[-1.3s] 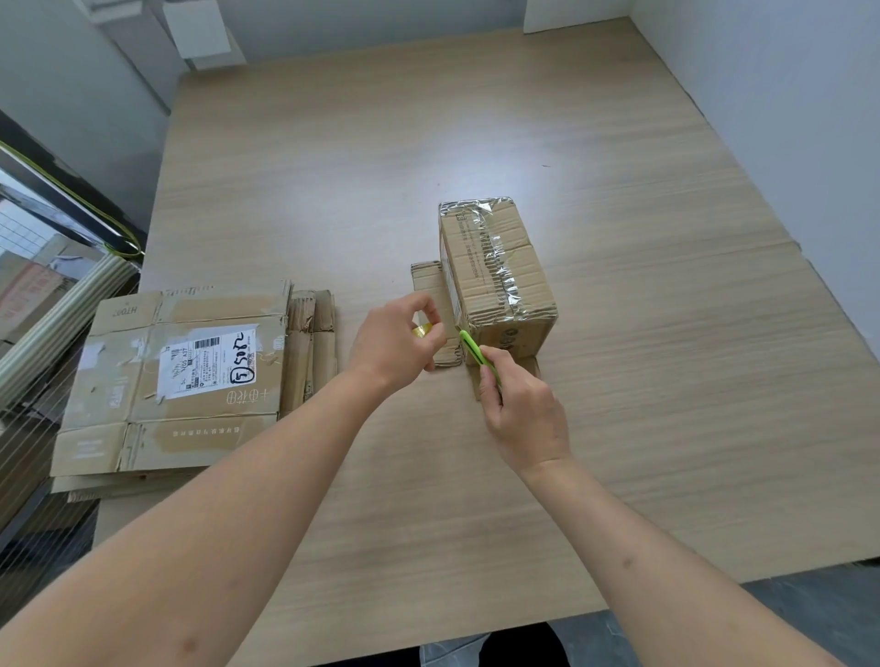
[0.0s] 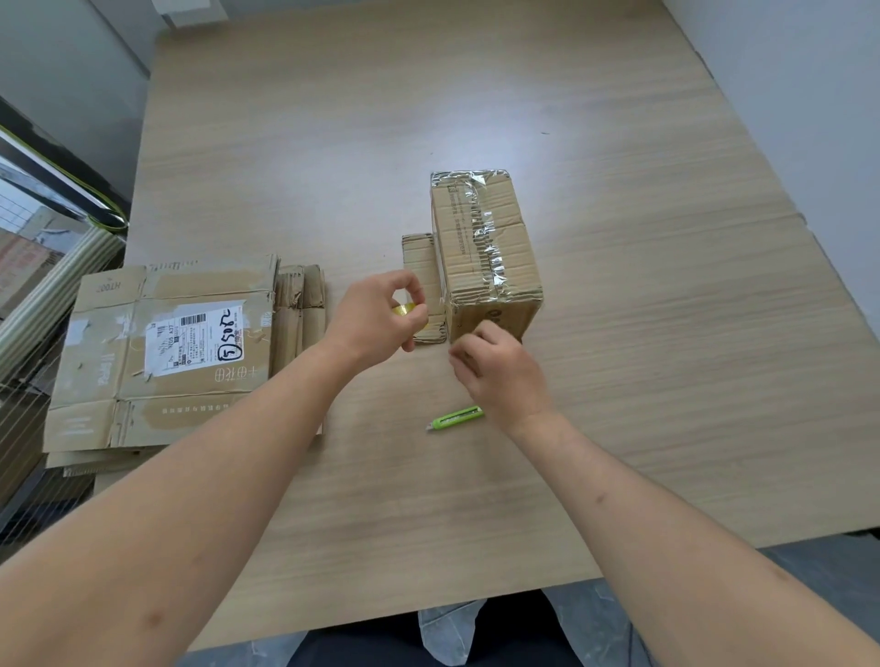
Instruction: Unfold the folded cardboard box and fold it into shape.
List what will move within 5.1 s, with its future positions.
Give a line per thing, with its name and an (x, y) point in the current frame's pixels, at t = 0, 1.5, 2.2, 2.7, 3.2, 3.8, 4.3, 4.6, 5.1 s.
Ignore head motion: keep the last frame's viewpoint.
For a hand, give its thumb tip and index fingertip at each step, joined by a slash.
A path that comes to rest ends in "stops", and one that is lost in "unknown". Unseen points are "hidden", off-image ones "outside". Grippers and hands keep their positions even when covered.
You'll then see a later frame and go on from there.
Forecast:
yellow tape roll: (403, 308) (404, 306) (414, 318) (420, 334) (384, 392) (385, 403) stops
left hand: (423, 309)/(422, 310) (425, 304)/(422, 304) (436, 301)/(426, 306) (423, 335)/(442, 311) (391, 425)/(413, 380) (454, 325)/(456, 300) (449, 324)/(459, 293) (459, 317)/(463, 296) (448, 323)/(465, 292)
right hand: (455, 359)/(460, 357) (473, 295)/(476, 272) (447, 311)/(444, 311) (455, 309)/(466, 304) (482, 324)/(466, 285) (495, 316)/(480, 281) (513, 303)/(514, 287) (524, 300)/(519, 292) (529, 306)/(528, 297)

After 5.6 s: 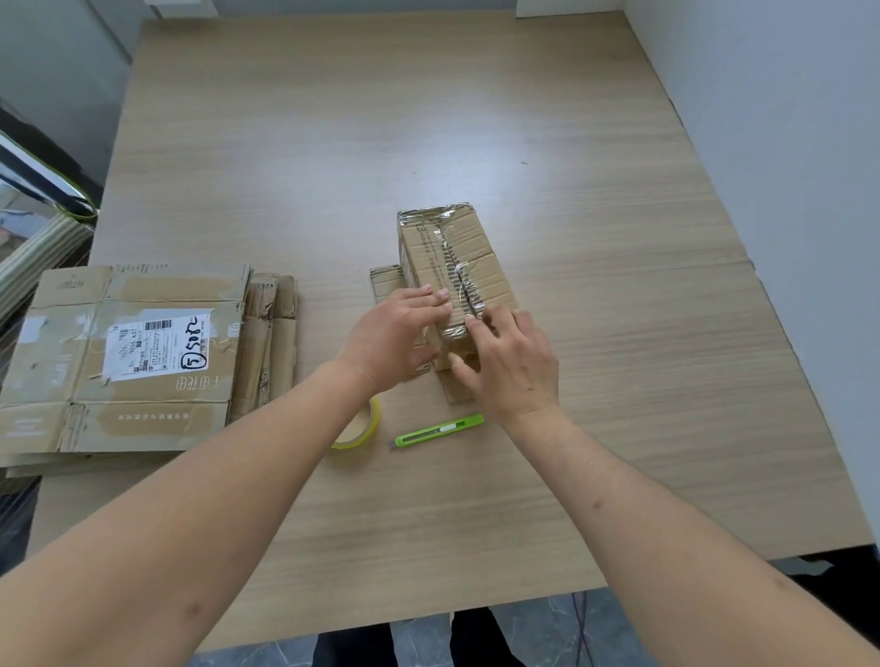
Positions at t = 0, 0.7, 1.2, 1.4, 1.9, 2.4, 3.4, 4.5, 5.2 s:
small cardboard box with shiny taped seam: (454, 285) (481, 311) (457, 286) (446, 285) (445, 286) (446, 280) (412, 267) (444, 283) (505, 238)
left hand: (432, 361)/(444, 315) (431, 322)/(429, 290) (419, 335)/(413, 316) (416, 341)/(417, 333) (405, 340)/(431, 331) (365, 348)/(396, 306) (389, 323)/(381, 289) (434, 364)/(405, 290) (486, 290)/(470, 205)
right hand: (456, 360)/(478, 330) (525, 336)/(525, 276) (474, 318)/(471, 281) (456, 326)/(463, 323) (473, 345)/(478, 346) (418, 348)/(454, 308) (463, 334)/(457, 340) (463, 323)/(473, 326) (573, 287)/(583, 219)

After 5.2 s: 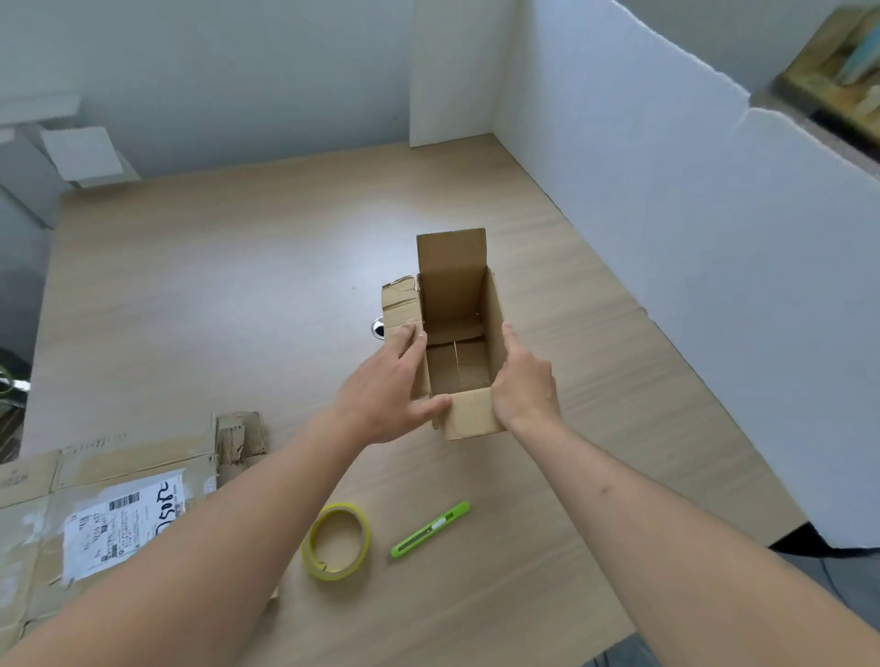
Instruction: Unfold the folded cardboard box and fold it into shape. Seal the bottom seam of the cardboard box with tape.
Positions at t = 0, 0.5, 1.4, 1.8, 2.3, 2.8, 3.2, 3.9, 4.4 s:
small cardboard box with shiny taped seam: (452, 337) (525, 302) (538, 245) (540, 241) (555, 227) (563, 229) stops
left hand: (452, 392)/(420, 322) (578, 341)/(529, 288) (586, 253)/(553, 219) (595, 249)/(559, 217) (590, 241)/(570, 215) (599, 252)/(578, 227) (605, 359)/(566, 323) (277, 660)/(230, 606) outside
right hand: (521, 371)/(513, 315) (626, 312)/(610, 268) (618, 244)/(607, 216) (616, 237)/(609, 211) (616, 222)/(609, 207) (625, 236)/(614, 221) (636, 341)/(606, 320) (323, 620)/(324, 578) (103, 639)/(133, 590)

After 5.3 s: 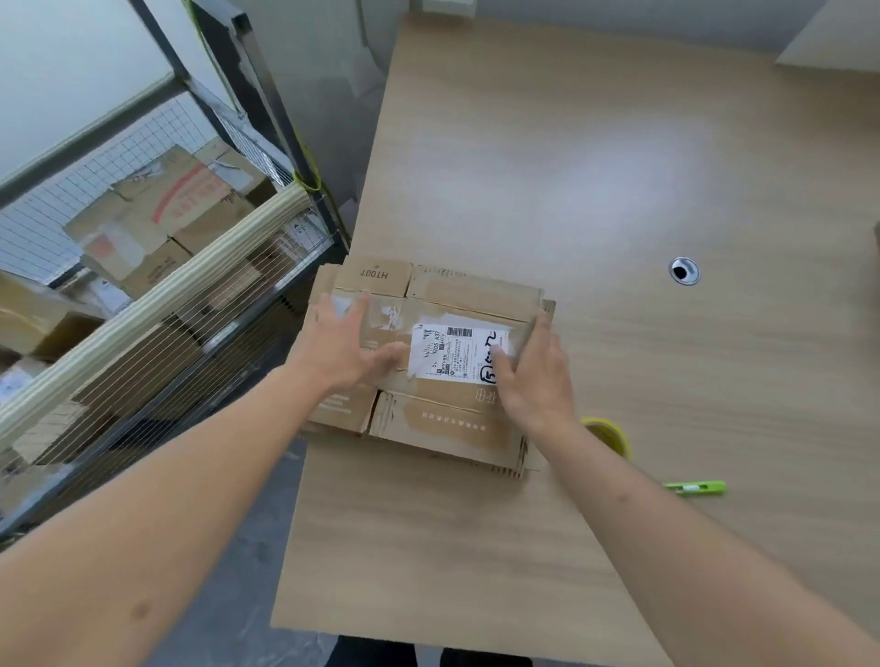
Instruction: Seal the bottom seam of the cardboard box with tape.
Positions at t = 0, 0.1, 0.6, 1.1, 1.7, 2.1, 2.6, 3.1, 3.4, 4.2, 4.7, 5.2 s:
cardboard box with handwritten white label: (429, 358) (429, 360) (434, 362) (569, 309) (815, 374) (768, 370) (739, 338) (701, 337) (675, 331) (710, 379) (704, 390) (688, 382)
left hand: (407, 345)/(362, 290) (408, 338)/(362, 282) (381, 347)/(355, 247) (501, 371)/(496, 169) (834, 500)/outside (758, 417)/(808, 336) (784, 389)/(811, 311) (748, 376)/(734, 308) (738, 369)/(718, 301) (758, 433)/(760, 365) (726, 431)/(738, 359) (601, 501)/(586, 422)
right hand: (499, 347)/(545, 317) (496, 344)/(550, 319) (500, 330)/(560, 311) (701, 338)/(783, 325) outside outside outside/(879, 343) (818, 383)/(742, 391) (794, 372)/(735, 385) (809, 408)/(778, 405) (759, 393)/(758, 359) (758, 385)/(751, 354)

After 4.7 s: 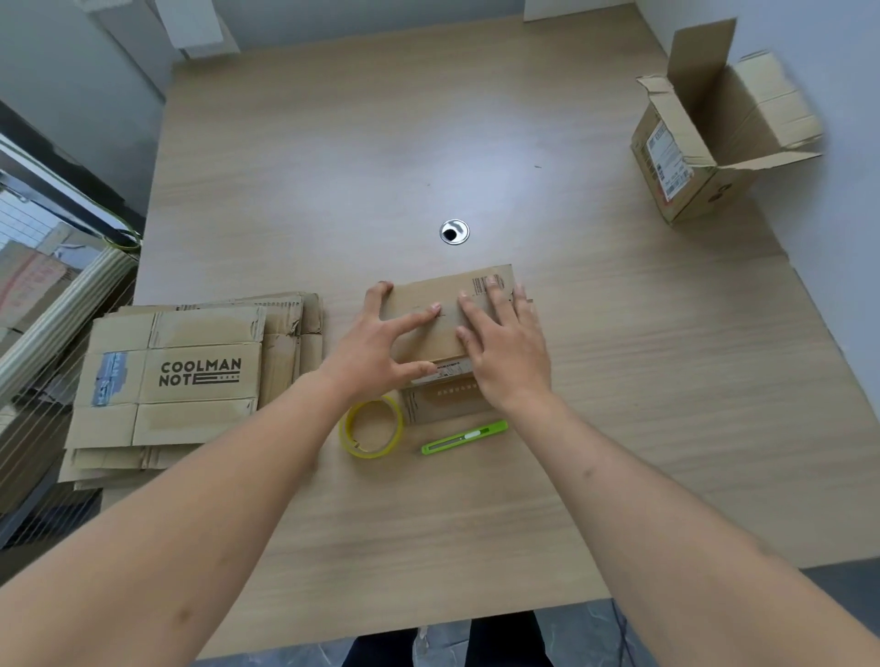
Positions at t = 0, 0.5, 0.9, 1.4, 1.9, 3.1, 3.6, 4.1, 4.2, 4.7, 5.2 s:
cardboard box with handwritten white label: (454, 337) (442, 333) (442, 342) (429, 377) (440, 391) stops
yellow tape roll: (373, 426) (372, 423) (359, 408) (369, 359) (412, 372) (429, 374) (429, 369) (440, 358) (443, 357) (451, 353) (457, 354)
left hand: (438, 370)/(435, 301) (378, 467)/(363, 396) (351, 451)/(357, 378) (369, 402)/(366, 322) (425, 411)/(405, 335) (456, 357)/(453, 327) (435, 355)/(468, 317) (481, 333)/(504, 288) (490, 330)/(508, 285) (491, 335)/(515, 292) (500, 338)/(516, 296)
right hand: (463, 327)/(466, 295) (462, 320)/(462, 293) (462, 334)/(463, 306) (443, 374)/(445, 339) (455, 404)/(457, 379) (479, 371)/(491, 381) (506, 354)/(515, 357) (545, 350)/(558, 355) (546, 349)/(561, 355) (506, 369)/(526, 361) (506, 342)/(500, 363)

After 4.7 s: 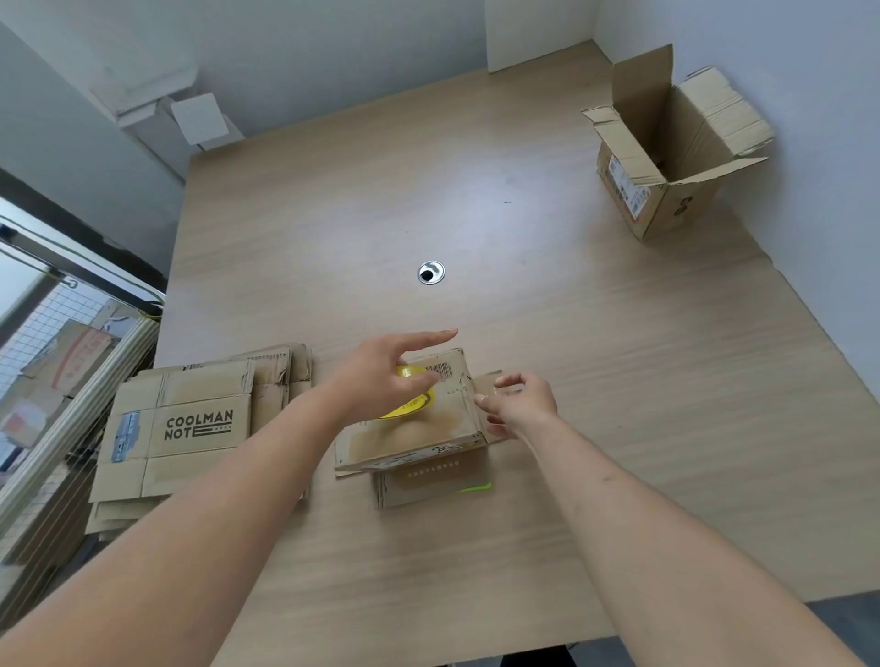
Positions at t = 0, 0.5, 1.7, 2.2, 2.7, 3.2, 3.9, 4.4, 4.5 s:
cardboard box with handwritten white label: (417, 424) (417, 424) (415, 419) (442, 394) (449, 361) (442, 362) stops
yellow tape roll: (404, 392) (409, 392) (299, 459) (354, 442) (365, 424) (365, 419) (365, 425) stops
green utility knife: (476, 487) (476, 487) (476, 487) (476, 487) (476, 487) (476, 487) (439, 425) (420, 408) (419, 407)
left hand: (439, 371)/(458, 328) (446, 373)/(460, 332) (334, 425)/(341, 371) (377, 408)/(378, 365) (375, 400)/(367, 347) (371, 409)/(351, 346) (367, 410)/(371, 411) (362, 412)/(363, 415) (362, 412)/(362, 416)
right hand: (474, 401)/(494, 392) (465, 375)/(462, 397) (468, 374)/(469, 374) (386, 392)/(452, 356) (406, 361)/(457, 319) (406, 449)/(422, 461) (414, 456)/(418, 463) (394, 428)/(403, 447) (393, 424)/(403, 444)

